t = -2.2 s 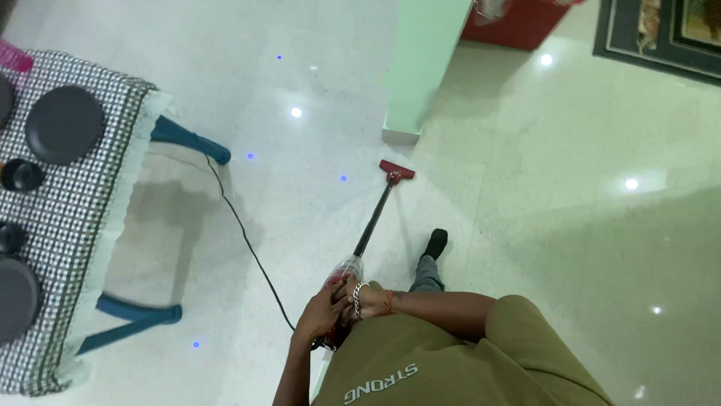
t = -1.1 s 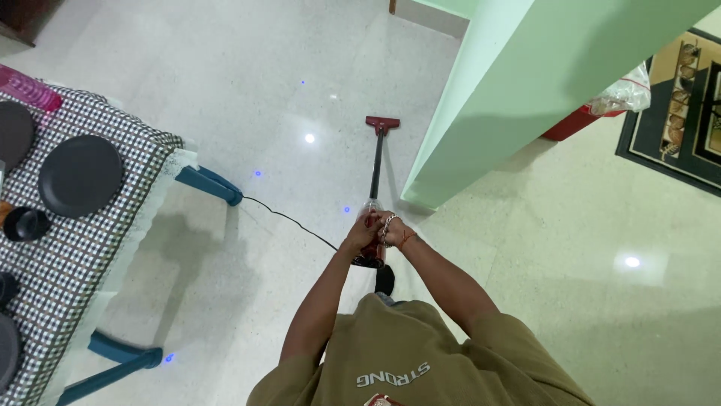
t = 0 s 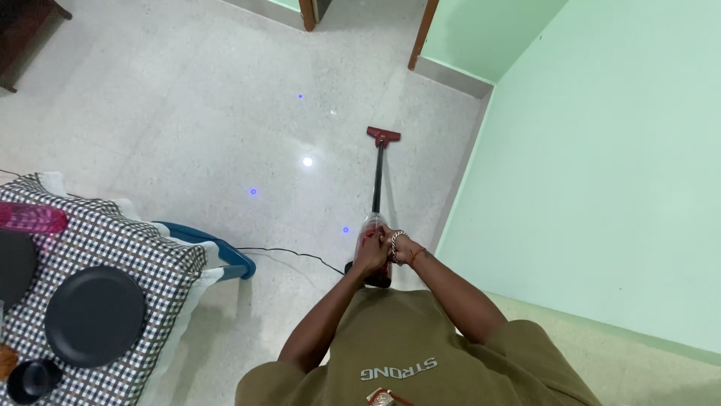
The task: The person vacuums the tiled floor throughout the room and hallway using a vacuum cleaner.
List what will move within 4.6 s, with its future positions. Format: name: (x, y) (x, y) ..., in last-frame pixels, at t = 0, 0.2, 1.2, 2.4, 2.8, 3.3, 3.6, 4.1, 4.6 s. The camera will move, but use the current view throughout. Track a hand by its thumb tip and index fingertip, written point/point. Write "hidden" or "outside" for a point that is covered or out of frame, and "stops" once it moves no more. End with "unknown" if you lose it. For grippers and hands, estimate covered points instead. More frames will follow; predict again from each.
red stick vacuum cleaner: (376, 208) (368, 203) (382, 60) outside outside outside outside outside outside
left hand: (390, 240)/(382, 233) (384, 238)/(369, 231) (392, 74)/(384, 81) outside outside outside outside outside outside/(380, 0)
right hand: (380, 228)/(374, 232) (376, 222)/(364, 238) (381, 83)/(376, 84) outside outside outside outside outside outside

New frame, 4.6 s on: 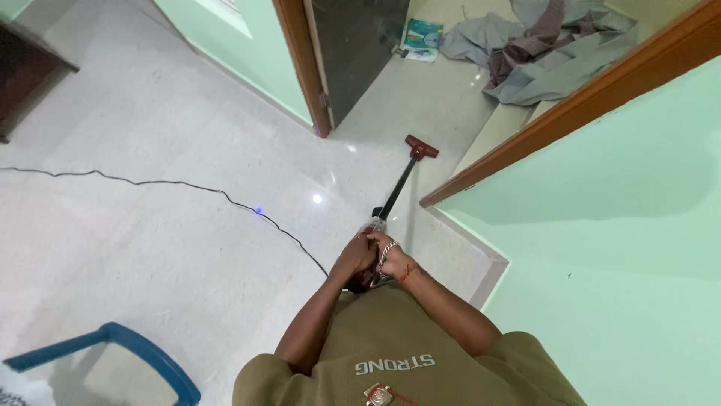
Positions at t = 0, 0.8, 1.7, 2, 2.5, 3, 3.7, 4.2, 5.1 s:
red stick vacuum cleaner: (384, 213) (375, 285) (392, 229) (371, 251) (371, 216) (409, 135) (376, 187) (305, 265) (305, 189)
left hand: (374, 242)/(369, 238) (398, 328)/(387, 311) (400, 265)/(389, 248) (369, 285)/(367, 276) (364, 256)/(360, 238) (403, 164)/(399, 154) (362, 225)/(351, 225) (292, 314)/(284, 314) (319, 213)/(333, 217)
right hand: (368, 233)/(360, 236) (387, 320)/(376, 308) (391, 251)/(385, 248) (364, 275)/(356, 274) (359, 243)/(350, 244) (402, 146)/(395, 151) (354, 212)/(355, 211) (279, 309)/(281, 310) (328, 239)/(320, 209)

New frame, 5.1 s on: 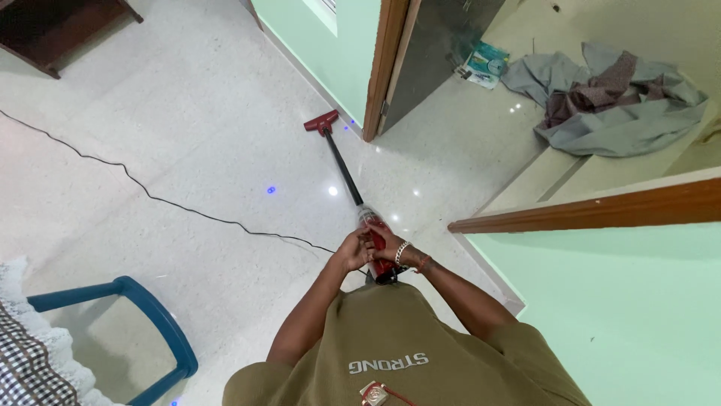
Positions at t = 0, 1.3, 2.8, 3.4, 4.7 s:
red stick vacuum cleaner: (358, 201) (273, 88) outside outside outside
left hand: (367, 228)/(379, 234) (292, 109)/(297, 118) outside outside outside
right hand: (372, 256)/(369, 224) (288, 123)/(289, 105) outside outside outside

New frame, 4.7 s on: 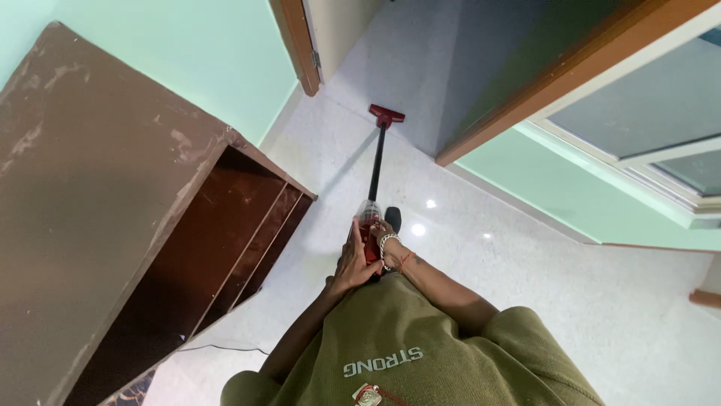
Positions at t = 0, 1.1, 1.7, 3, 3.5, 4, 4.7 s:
red stick vacuum cleaner: (373, 195) (426, 99) (439, 91) (438, 75) (430, 121) (400, 185) (394, 290)
left hand: (383, 259)/(353, 217) (425, 118)/(413, 129) (435, 109)/(437, 127) (445, 97)/(442, 116) (434, 145)/(430, 161) (406, 210)/(406, 223) (397, 326)/(390, 341)
right hand: (373, 225)/(376, 219) (423, 115)/(408, 122) (432, 122)/(427, 123) (434, 105)/(428, 107) (424, 153)/(420, 158) (394, 214)/(383, 219) (388, 333)/(374, 337)

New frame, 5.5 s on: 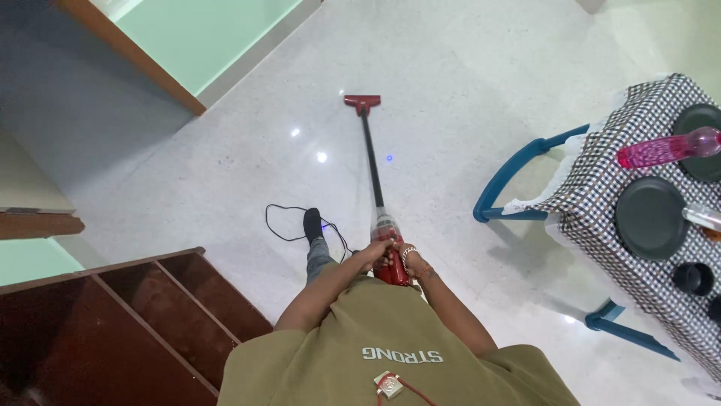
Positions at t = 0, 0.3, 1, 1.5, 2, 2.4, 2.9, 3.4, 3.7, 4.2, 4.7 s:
red stick vacuum cleaner: (379, 198) (374, 181) (358, 175) (370, 220) (367, 204) (358, 165) (361, 130) (401, 70) (413, 47) outside outside
left hand: (394, 237)/(395, 253) (386, 231)/(390, 233) (357, 218)/(364, 223) (382, 255)/(383, 267) (377, 236)/(380, 248) (361, 189)/(367, 203) (370, 163)/(371, 175) (410, 106)/(413, 113) (421, 84)/(426, 89) (432, 21)/(431, 25) outside
right hand: (392, 240)/(387, 248) (380, 221)/(371, 221) (367, 208)/(353, 216) (376, 255)/(367, 265) (367, 246)/(359, 250) (351, 196)/(342, 206) (357, 173)/(350, 175) (399, 107)/(390, 111) (414, 84)/(403, 90) (425, 5)/(414, 16) outside

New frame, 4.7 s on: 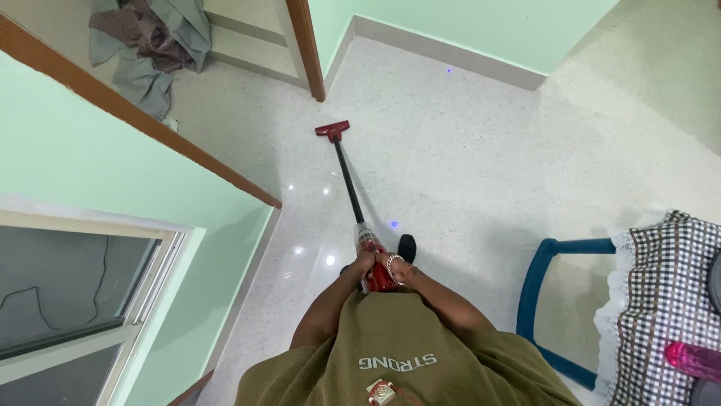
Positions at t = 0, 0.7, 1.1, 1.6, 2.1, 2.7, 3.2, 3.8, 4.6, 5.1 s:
red stick vacuum cleaner: (359, 217) (372, 158) (371, 167) (365, 213) (378, 195) (395, 141) (379, 90) (359, 56) (358, 130) (367, 137)
left hand: (379, 248)/(386, 253) (395, 182)/(403, 183) (393, 200)/(399, 197) (390, 253)/(389, 258) (398, 230)/(401, 239) (417, 171)/(418, 181) (401, 116)/(408, 119) (367, 84)/(372, 89) (358, 167)/(363, 178) (367, 172)/(373, 183)
right hand: (373, 255)/(367, 265) (388, 187)/(382, 197) (387, 199)/(379, 210) (374, 255)/(368, 256) (389, 231)/(382, 249) (409, 171)/(402, 186) (387, 116)/(380, 128) (362, 87)/(357, 101) (347, 165)/(339, 176) (360, 172)/(348, 181)

